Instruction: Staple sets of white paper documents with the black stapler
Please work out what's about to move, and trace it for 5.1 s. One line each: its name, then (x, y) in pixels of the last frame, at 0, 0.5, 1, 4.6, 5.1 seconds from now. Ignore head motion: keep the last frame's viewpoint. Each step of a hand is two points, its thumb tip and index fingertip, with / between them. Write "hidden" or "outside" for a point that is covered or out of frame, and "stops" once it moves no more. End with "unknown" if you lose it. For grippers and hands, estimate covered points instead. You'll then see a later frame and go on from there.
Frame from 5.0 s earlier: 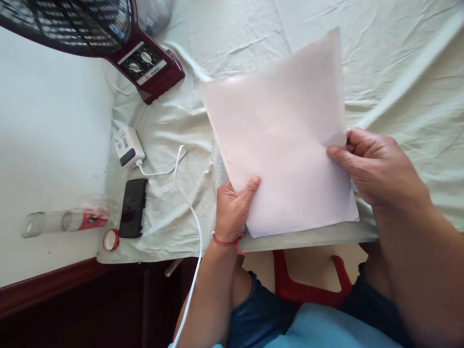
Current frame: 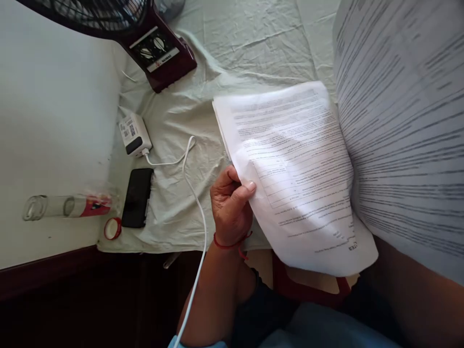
stack of white paper documents: (301, 174) (297, 169) (298, 146) (296, 170) (292, 156)
left hand: (256, 182)/(243, 191) (253, 177)/(240, 188) (250, 168)/(250, 177) (248, 168)/(237, 185) (249, 170)/(236, 179)

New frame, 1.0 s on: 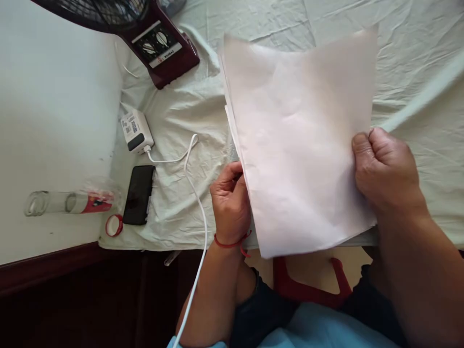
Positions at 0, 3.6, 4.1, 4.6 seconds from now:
stack of white paper documents: (303, 145) (300, 170) (297, 156) (297, 164)
left hand: (253, 167)/(253, 176) (252, 167)/(240, 183) (253, 169)/(239, 178) (244, 158)/(244, 172)
right hand: (354, 138)/(370, 159) (341, 141)/(332, 143) (345, 143)/(359, 161) (340, 149)/(353, 159)

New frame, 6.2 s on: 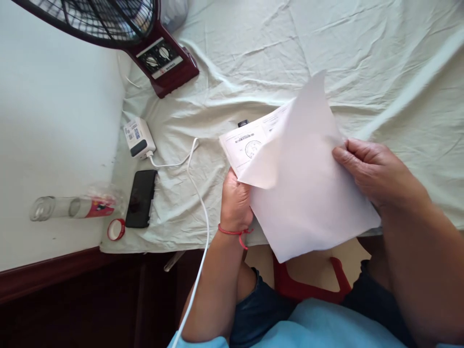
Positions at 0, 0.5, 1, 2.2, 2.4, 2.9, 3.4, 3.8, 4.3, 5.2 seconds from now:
stack of white paper documents: (304, 176) (310, 181) (309, 184) (313, 182) (310, 186) (310, 186) (308, 194) (312, 197) (319, 202) (322, 208)
left hand: (262, 162)/(250, 151) (269, 170)/(260, 153) (275, 175)/(266, 160) (272, 171)/(267, 166) (268, 167)/(267, 166) (263, 164)/(262, 161) (265, 183)/(250, 161) (267, 179)/(255, 163) (258, 166)/(259, 163) (252, 165)/(242, 157)

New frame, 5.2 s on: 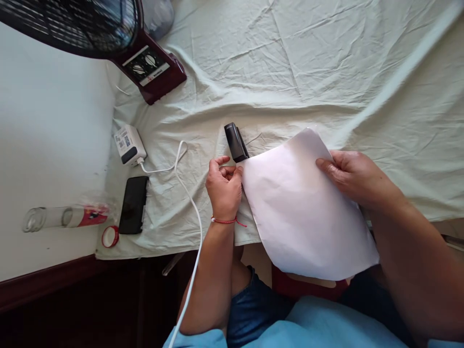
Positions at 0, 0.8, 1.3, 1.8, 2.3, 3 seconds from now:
stack of white paper documents: (308, 206) (307, 204) (304, 204) (298, 203) (294, 194) hidden
left hand: (240, 167)/(230, 160) (236, 170)/(245, 150) (237, 167)/(245, 147) (234, 161)/(245, 148) (234, 154)/(231, 137) (234, 158)/(236, 154)
right hand: (315, 161)/(321, 178) (315, 161)/(322, 175) (312, 162)/(314, 172) (303, 156)/(304, 165) (303, 151)/(305, 159) unknown

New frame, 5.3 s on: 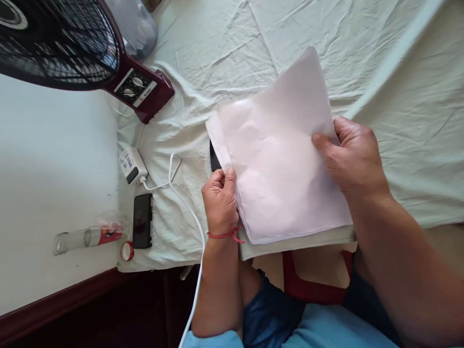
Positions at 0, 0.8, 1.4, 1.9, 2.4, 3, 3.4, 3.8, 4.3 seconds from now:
stack of white paper documents: (283, 159) (286, 152) (289, 151) (291, 153) (287, 153) (281, 161) (284, 155) (280, 161) (279, 161)
left hand: (238, 165)/(234, 180) (237, 167)/(238, 170) (242, 171)/(236, 172) stops
right hand: (313, 133)/(309, 139) (326, 132)/(323, 135) (328, 135)/(323, 139) (335, 136)/(329, 139) (328, 134)/(325, 141) (316, 140)/(311, 144) (323, 130)/(320, 132) (317, 134)/(315, 134) (312, 136)/(309, 136)

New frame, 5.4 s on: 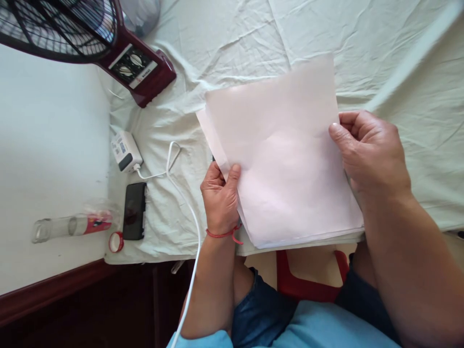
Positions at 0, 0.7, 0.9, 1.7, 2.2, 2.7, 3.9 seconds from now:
stack of white paper documents: (284, 158) (283, 155) (282, 155) (280, 148) (283, 162) (285, 161) (275, 165)
left hand: (241, 162)/(234, 160) (239, 163)/(236, 159) (239, 162)/(237, 159) (232, 162)/(229, 162) (235, 162)/(239, 162) (237, 162)/(240, 164) (230, 165)/(238, 165)
right hand: (329, 127)/(324, 122) (330, 128)/(320, 135) (328, 129)/(322, 136) (326, 128)/(320, 128) (326, 133)/(319, 134) (322, 129)/(321, 127) (319, 142)/(321, 133)

